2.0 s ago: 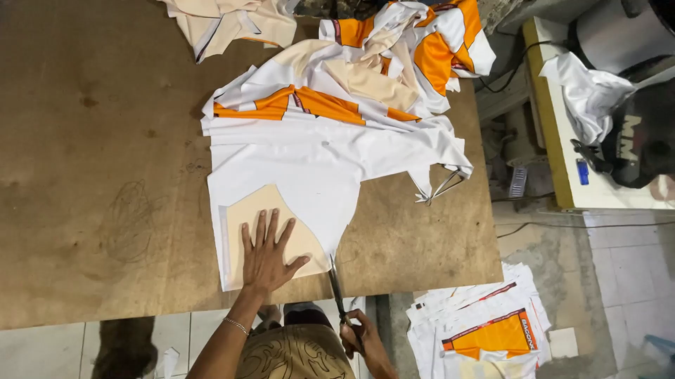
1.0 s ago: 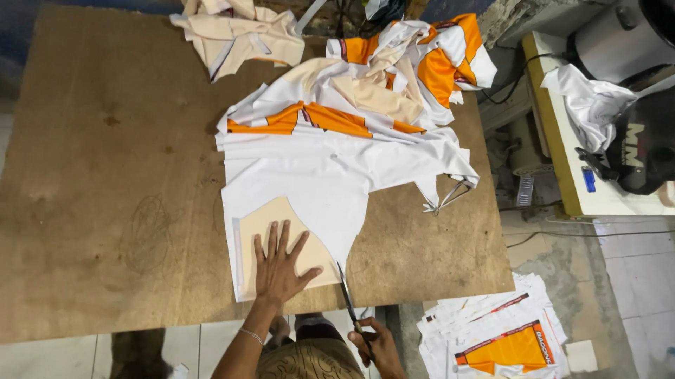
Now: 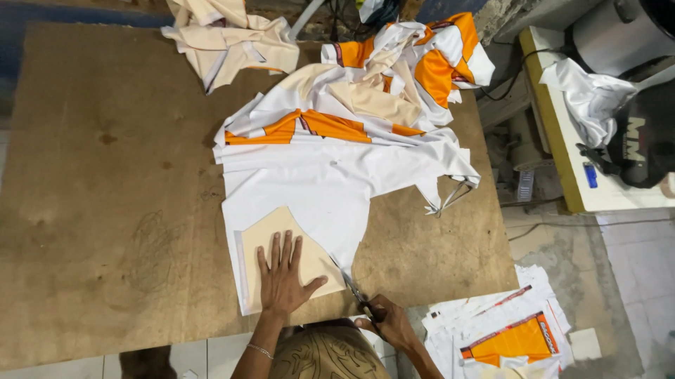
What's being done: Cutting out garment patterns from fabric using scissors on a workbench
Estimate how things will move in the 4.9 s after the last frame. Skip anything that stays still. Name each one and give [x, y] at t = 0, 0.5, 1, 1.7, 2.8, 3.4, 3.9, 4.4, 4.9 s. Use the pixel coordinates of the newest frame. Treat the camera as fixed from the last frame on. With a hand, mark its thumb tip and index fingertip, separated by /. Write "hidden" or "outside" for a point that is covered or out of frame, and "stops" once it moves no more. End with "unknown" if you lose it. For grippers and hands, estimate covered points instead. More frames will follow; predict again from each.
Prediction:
black-handled scissors: [356, 293] [362, 295] [359, 290] [347, 268] [338, 260] [317, 254] [305, 242] [325, 213] [304, 191]
right hand: [355, 320]/[368, 314] [363, 325]/[378, 313] [358, 317]/[367, 303] [357, 292]/[359, 279] [337, 281]/[341, 272] [305, 275]/[318, 271] [289, 259]/[303, 255] [344, 243]/[343, 207] [327, 203]/[316, 185]

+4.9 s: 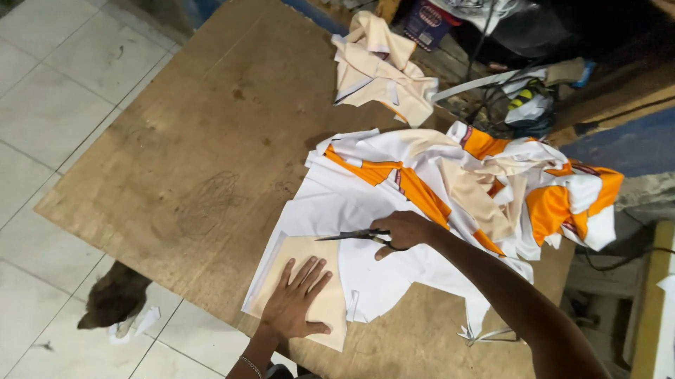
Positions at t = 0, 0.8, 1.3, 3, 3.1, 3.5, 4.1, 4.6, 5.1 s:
black-handled scissors: [362, 235] [347, 236] [332, 247] [318, 367] [277, 359] [234, 340] [234, 335] [240, 310] [253, 282]
beige sleeve pattern piece: [301, 286] [298, 291] [299, 292] [308, 272] [308, 272] [305, 269] stops
left hand: [333, 332]/[330, 272] [333, 333]/[331, 271] [333, 333]/[331, 271] [233, 291]/[237, 272] [237, 285]/[239, 270] [246, 291]/[246, 265] [245, 294]/[237, 271] stops
right hand: [376, 260]/[374, 237] [362, 259]/[367, 239] [334, 275]/[348, 254] [302, 362]/[297, 360] [280, 378]/[271, 375] [211, 351]/[213, 359] [214, 347]/[218, 356] [234, 319]/[225, 332] [250, 291]/[239, 307]

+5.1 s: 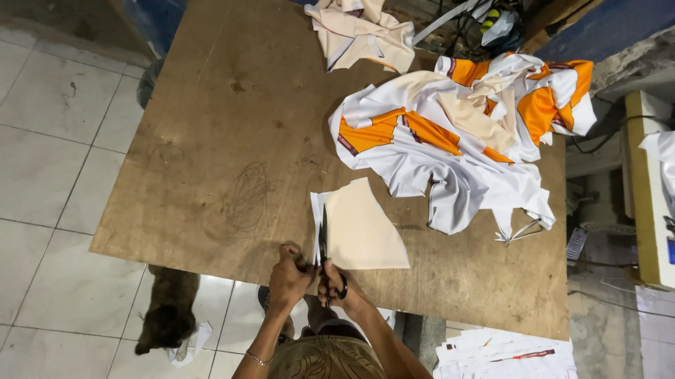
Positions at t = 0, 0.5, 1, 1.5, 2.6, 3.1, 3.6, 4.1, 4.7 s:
black-handled scissors: [324, 253] [325, 237] [370, 269] [469, 298] [509, 268] [490, 262] [408, 262] [377, 247] [334, 234]
white fabric sheet with orange panels: [435, 147] [435, 147] [435, 147] [435, 147] [404, 187] [401, 180] [397, 181] [395, 181] [389, 176]
beige sleeve pattern piece: [359, 228] [360, 228] [358, 233] [380, 107] outside stops
thin white fabric strip: [315, 226] [316, 225] [286, 229] [259, 240] stops
large white fabric offcut: hidden hidden hidden hidden [294, 253] [218, 251] [282, 275] [309, 267] [322, 270]
left hand: [313, 269]/[295, 255] [312, 269]/[294, 255] [294, 267]/[302, 230] [373, 97]/[368, 98] [378, 274]/[390, 265] [345, 247]/[332, 215] [311, 295]/[320, 267] [318, 311]/[325, 279] [314, 300]/[318, 288]
right hand: [327, 260]/[317, 279] [325, 238]/[321, 259] [356, 276]/[369, 293] [459, 299]/[442, 302] [496, 273]/[497, 273] [483, 276]/[479, 277] [410, 283]/[412, 275] [377, 260]/[383, 256] [337, 243]/[353, 236]

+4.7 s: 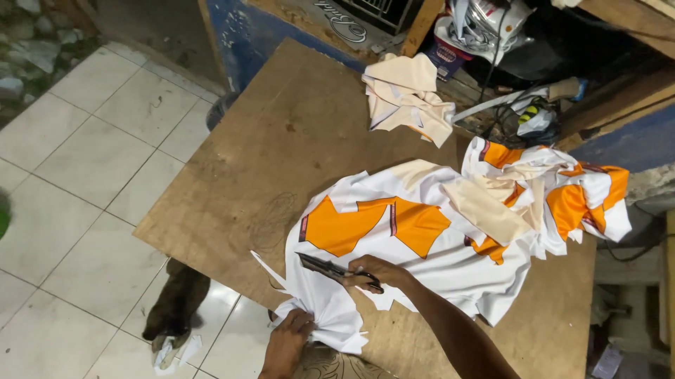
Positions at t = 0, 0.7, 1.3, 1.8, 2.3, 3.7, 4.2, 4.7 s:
black-handled scissors: [341, 274] [324, 272] [479, 335] [534, 356] stops
large white fabric offcut: [322, 311] [286, 312] [264, 330] stops
left hand: [305, 337]/[313, 326] [254, 342]/[267, 335] [273, 302]/[279, 280] [302, 237]/[297, 219] outside [440, 257]/[466, 289] [475, 333]/[492, 317] [430, 280]/[449, 283]
right hand: [342, 284]/[358, 282] [315, 290]/[333, 283] [467, 344]/[478, 346] [482, 337]/[489, 327] outside/[502, 366] [399, 345]/[407, 303] [387, 362]/[372, 329] [375, 334]/[408, 286]

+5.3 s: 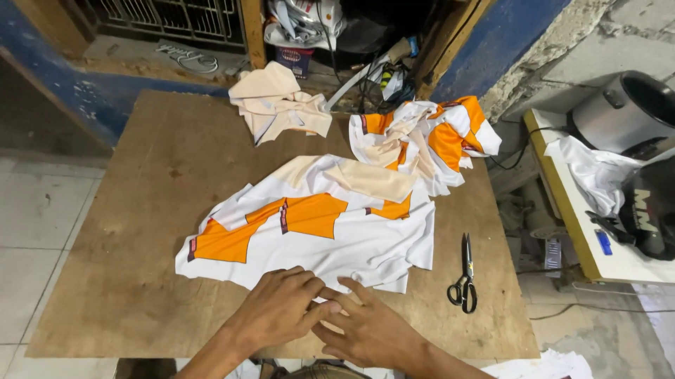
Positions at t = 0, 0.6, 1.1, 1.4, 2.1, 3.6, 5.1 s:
left hand: [335, 307]/[320, 292] [390, 332]/[352, 315] [350, 262]/[361, 256] [342, 270]/[373, 284] [267, 326]/[304, 359] [255, 282]/[255, 275] [320, 281]/[331, 279]
right hand: [321, 347]/[315, 320] [352, 360]/[342, 355] [365, 316]/[362, 309] [313, 328]/[317, 325] outside [379, 261]/[373, 250] [315, 270]/[305, 263]

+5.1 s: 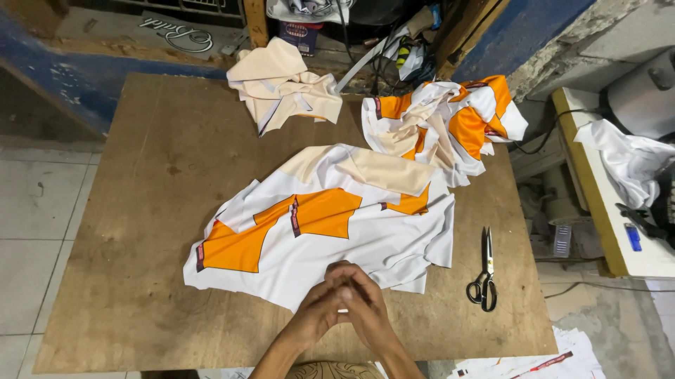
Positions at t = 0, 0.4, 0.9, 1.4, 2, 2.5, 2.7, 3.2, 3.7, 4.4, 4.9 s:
white fabric sheet with orange panels: [327, 223] [327, 223] [327, 223] [317, 246] [308, 194] [305, 166] [298, 197] [289, 214] [283, 227] [280, 233] [279, 193]
left hand: [342, 292]/[352, 289] [320, 275]/[336, 297] [301, 262]/[300, 247] [198, 280]/[177, 269] [129, 114]/[123, 126] [30, 182]/[6, 173] [103, 229]/[100, 222] [258, 266]/[244, 242] [219, 325]/[218, 311] [179, 230]/[183, 232] [261, 229]/[249, 206]
right hand: [341, 290]/[327, 280] [308, 358]/[295, 330] [356, 262]/[366, 238] [402, 292]/[417, 291] [475, 154]/[477, 163] [566, 208]/[567, 205] [479, 283]/[483, 268] [394, 285]/[405, 269] [413, 328]/[405, 317] [418, 241]/[414, 242] [339, 229]/[351, 207]

